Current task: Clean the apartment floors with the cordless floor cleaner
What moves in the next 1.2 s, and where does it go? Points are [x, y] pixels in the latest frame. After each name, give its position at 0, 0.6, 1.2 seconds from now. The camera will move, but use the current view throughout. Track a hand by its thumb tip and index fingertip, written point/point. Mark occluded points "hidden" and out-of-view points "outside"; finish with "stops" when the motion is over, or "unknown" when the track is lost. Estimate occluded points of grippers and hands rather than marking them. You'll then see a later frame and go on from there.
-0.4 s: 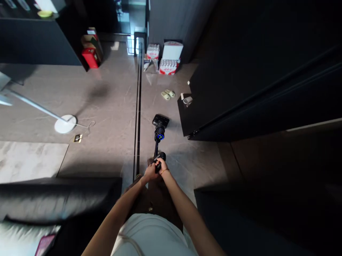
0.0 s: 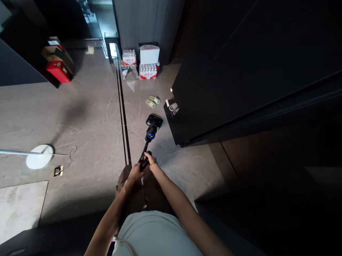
black cordless floor cleaner: [151, 135] [142, 106] [162, 96]
left hand: [143, 173]/[142, 166] [109, 110]/[116, 111] [138, 82]/[138, 88]

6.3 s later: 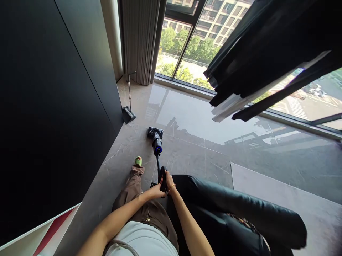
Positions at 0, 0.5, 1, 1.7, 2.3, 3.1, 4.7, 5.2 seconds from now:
black cordless floor cleaner: [158, 151] [171, 112] [172, 85] [159, 65] [159, 55] [146, 38] [131, 18] [120, 26]
right hand: [166, 171]/[163, 176] [184, 126]/[186, 129] [187, 92]/[191, 92] [174, 60]/[177, 64] [171, 46]/[175, 49] [139, 27]/[141, 33] unknown

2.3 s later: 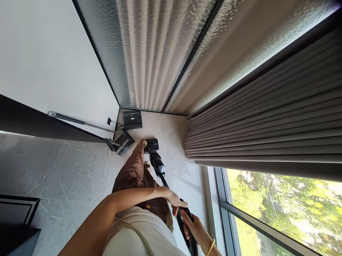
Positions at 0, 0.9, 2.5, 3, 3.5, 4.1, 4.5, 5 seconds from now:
black cordless floor cleaner: [160, 169] [163, 131] [157, 81] [138, 74] [122, 63] [114, 65] [108, 66] [118, 55]
left hand: [186, 206]/[177, 218] [162, 116]/[168, 121] [182, 45]/[186, 43] [155, 14]/[159, 33] [138, 22]/[141, 37] [121, 23]/[130, 31] [114, 23]/[121, 32] [123, 58]/[122, 52]
right hand: [180, 210]/[182, 222] [166, 107]/[163, 117] unknown

